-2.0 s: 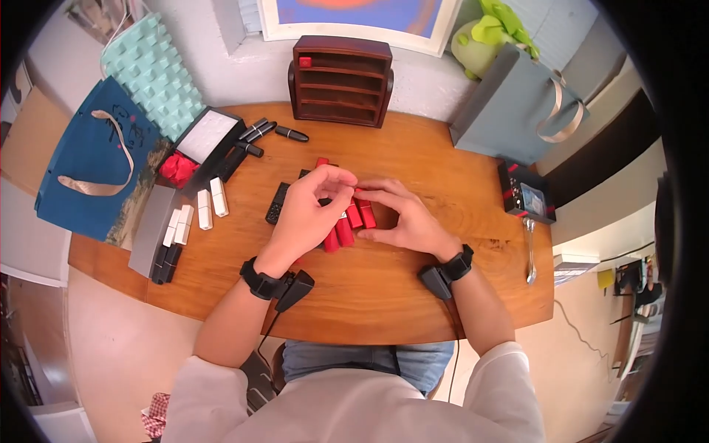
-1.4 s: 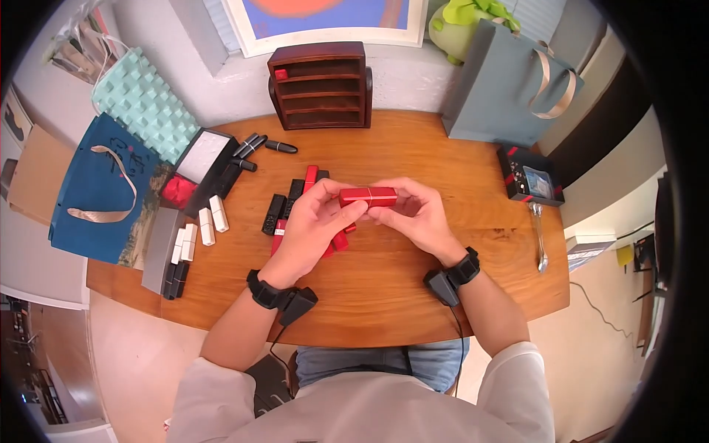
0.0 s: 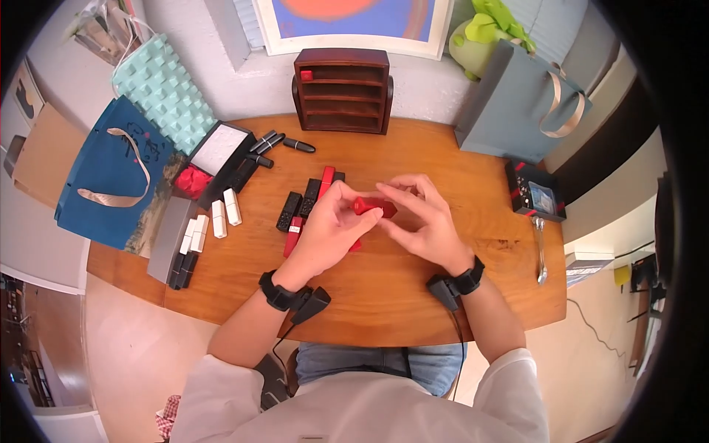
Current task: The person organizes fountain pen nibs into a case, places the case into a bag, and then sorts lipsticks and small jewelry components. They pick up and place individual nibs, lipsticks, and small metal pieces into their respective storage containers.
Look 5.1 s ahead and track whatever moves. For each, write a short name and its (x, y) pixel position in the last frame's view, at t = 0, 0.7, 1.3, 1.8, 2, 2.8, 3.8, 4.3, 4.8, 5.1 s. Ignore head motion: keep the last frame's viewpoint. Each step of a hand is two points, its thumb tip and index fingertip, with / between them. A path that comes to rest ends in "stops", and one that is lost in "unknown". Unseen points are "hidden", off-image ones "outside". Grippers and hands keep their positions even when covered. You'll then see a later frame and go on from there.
red square lipstick: (374, 207) (323, 80) (316, 74) stops
red square lipstick: (358, 219) (358, 219) (358, 219) (358, 219) (358, 219) (360, 206) (377, 206) (365, 203) (369, 205) (371, 205)
black bullet-shaped lipstick: (299, 145) (299, 145) (299, 145) (297, 145) (305, 154) (323, 168) stops
left hand: (376, 214)/(366, 206) (349, 189)/(343, 184) (349, 189)/(343, 185) (344, 186)/(332, 209) (330, 177)/(322, 200) (331, 177)/(330, 183) (370, 205)/(378, 199) (347, 185)/(357, 190) (337, 177)/(358, 183) (349, 183)/(356, 192)
right hand: (381, 222)/(378, 194) (323, 88)/(320, 75) (318, 79)/(325, 74) (307, 154)/(308, 144) (315, 155)/(312, 147) (362, 217)/(379, 211) (377, 203)/(371, 191) (369, 218)/(368, 189) (373, 218)/(376, 202) (371, 219)/(374, 202)

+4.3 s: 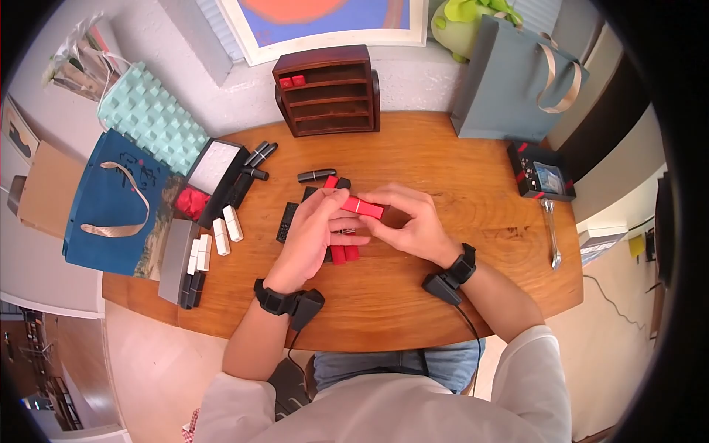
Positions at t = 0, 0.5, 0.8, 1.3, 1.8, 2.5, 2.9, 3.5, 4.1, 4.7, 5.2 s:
red square lipstick: (361, 207) (365, 209) (366, 210) (365, 214) (343, 189) (308, 78) stops
red square lipstick: (330, 184) (330, 184) (330, 184) (330, 184) (330, 184) (330, 184) (330, 184) (336, 199) (373, 199) (382, 209) (380, 204)
left hand: (340, 191)/(352, 194) (328, 184)/(351, 188) (341, 190)/(350, 197) (354, 196)/(356, 204) (326, 182)/(329, 171) (321, 184)/(325, 179) (288, 177)/(297, 177) (251, 175)/(265, 175) (361, 208)/(357, 185) (377, 222)/(369, 199) (371, 211)/(367, 195)
right hand: (366, 223)/(362, 193) (370, 222)/(372, 206) (369, 224)/(370, 205) (366, 226)/(364, 204) (352, 193)/(338, 174) (313, 86)/(314, 73) (322, 115)/(319, 108) (343, 200)/(341, 190) (383, 211)/(376, 195) (396, 216)/(384, 199) (394, 214)/(383, 200)

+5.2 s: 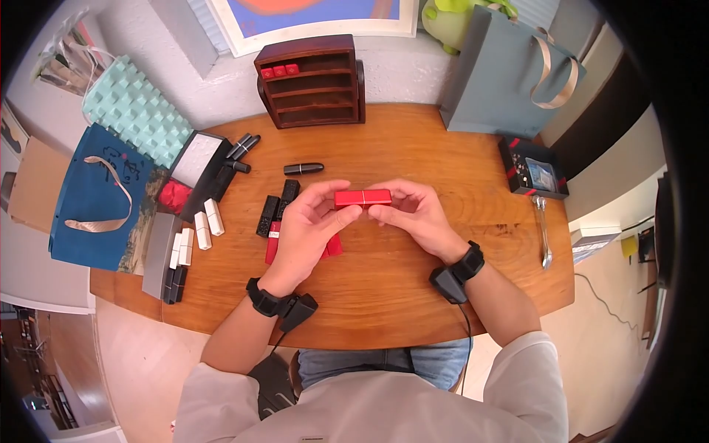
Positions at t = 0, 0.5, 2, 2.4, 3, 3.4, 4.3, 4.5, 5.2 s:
red square lipstick: (362, 198) (366, 199) (312, 74) (305, 69) stops
black bullet-shaped lipstick: (237, 166) (237, 166) (237, 166) (237, 166) (237, 166) (241, 166) (351, 188) (357, 204) (339, 192)
left hand: (352, 205)/(348, 188) (341, 200)/(352, 195) (338, 201)/(334, 198) (338, 202)/(333, 201) (306, 182)/(308, 180) (239, 179)/(245, 160) (327, 199)/(337, 186) (351, 212)/(360, 199) (315, 180)/(332, 186)
right hand: (375, 208)/(365, 194) (382, 210)/(377, 195) (313, 84)/(302, 67) (305, 78)/(307, 60) (333, 191)/(324, 179) (348, 193)/(343, 187) (360, 193)/(355, 172) (353, 199)/(346, 178) (356, 209)/(354, 190)

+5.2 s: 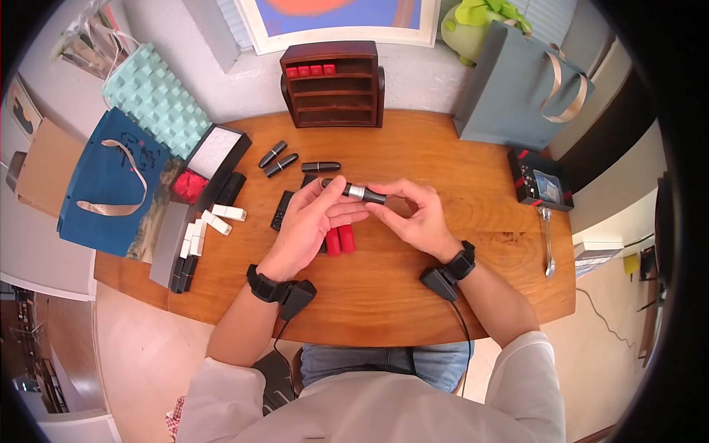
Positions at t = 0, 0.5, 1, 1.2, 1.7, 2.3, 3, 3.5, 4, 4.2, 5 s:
black bullet-shaped lipstick: (357, 192) (358, 193) (359, 195) (346, 124) (344, 67) stops
black bullet-shaped lipstick: (281, 165) (281, 165) (281, 165) (281, 165) (281, 165) (289, 170) (351, 190) (362, 190) (360, 188) (361, 192) (364, 75)
left hand: (335, 178)/(350, 185) (348, 188)/(355, 189) (365, 207)/(355, 196) (350, 190)/(339, 175) (347, 189)/(343, 185) (288, 172)/(283, 168) (356, 193)/(355, 176) (338, 177)/(349, 187) (330, 169)/(341, 188) (350, 185)/(355, 189) (347, 188)/(340, 186)
right hand: (372, 209)/(371, 190) (372, 208)/(370, 190) (361, 206)/(357, 186) (353, 134)/(349, 118) (342, 76)/(341, 62) (366, 127)/(362, 118) (362, 203)/(357, 177) (375, 199)/(371, 185) (375, 200)/(373, 182) (372, 201)/(369, 186) (357, 81)/(357, 66)

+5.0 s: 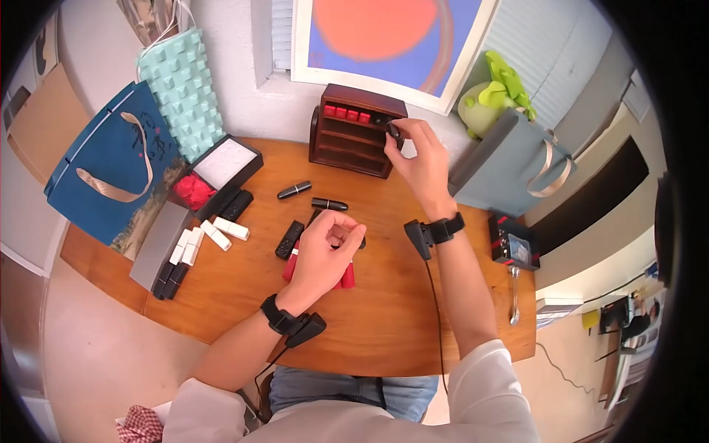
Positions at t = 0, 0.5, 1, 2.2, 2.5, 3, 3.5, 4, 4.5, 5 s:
black square lipstick: (345, 241) (345, 241) (345, 241) (349, 243) (353, 243) (357, 239) (360, 235) (372, 231) (384, 227) (385, 222)
left hand: (362, 230)/(355, 227) (363, 233)/(357, 231) (333, 209)/(331, 208) (321, 224)/(309, 224) (315, 289)/(288, 270) (345, 257)/(318, 254) (351, 241)/(355, 227) (374, 240)/(378, 220) (370, 231)/(365, 219) (363, 219)/(359, 211)
right hand: (391, 138)/(396, 125) (385, 131)/(390, 118) (359, 241)/(355, 230) (369, 249)/(362, 240) (367, 252)/(362, 241) (378, 239)/(372, 231) (379, 240)/(372, 230) (378, 246)/(375, 227) (390, 235)/(387, 226) (398, 231)/(393, 220)

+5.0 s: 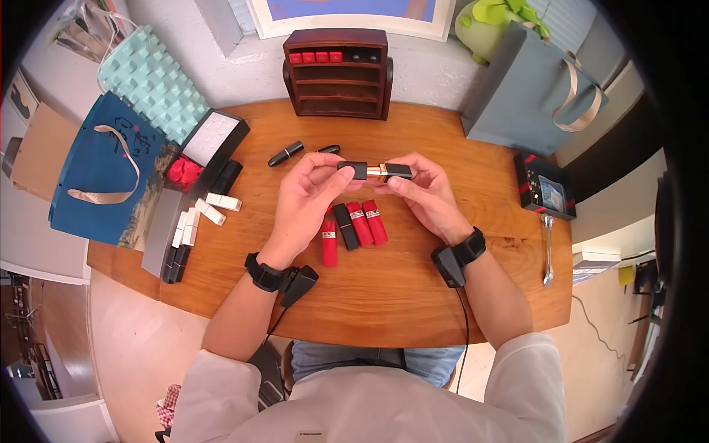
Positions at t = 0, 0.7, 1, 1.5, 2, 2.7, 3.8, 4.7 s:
black square lipstick: (376, 171) (373, 176) (358, 180) (308, 84) (298, 75) stops
left hand: (346, 171)/(343, 161) (364, 187)/(356, 172) (363, 187)/(347, 181) (324, 159)/(321, 163) (327, 161)/(323, 166) (309, 173)/(303, 177) (203, 191)/(199, 189) (182, 266)/(169, 261)
right hand: (392, 180)/(386, 167) (378, 189)/(374, 168) (369, 194)/(353, 169) (307, 89)/(302, 74) (305, 84)/(300, 74) (378, 175)/(373, 173) stops

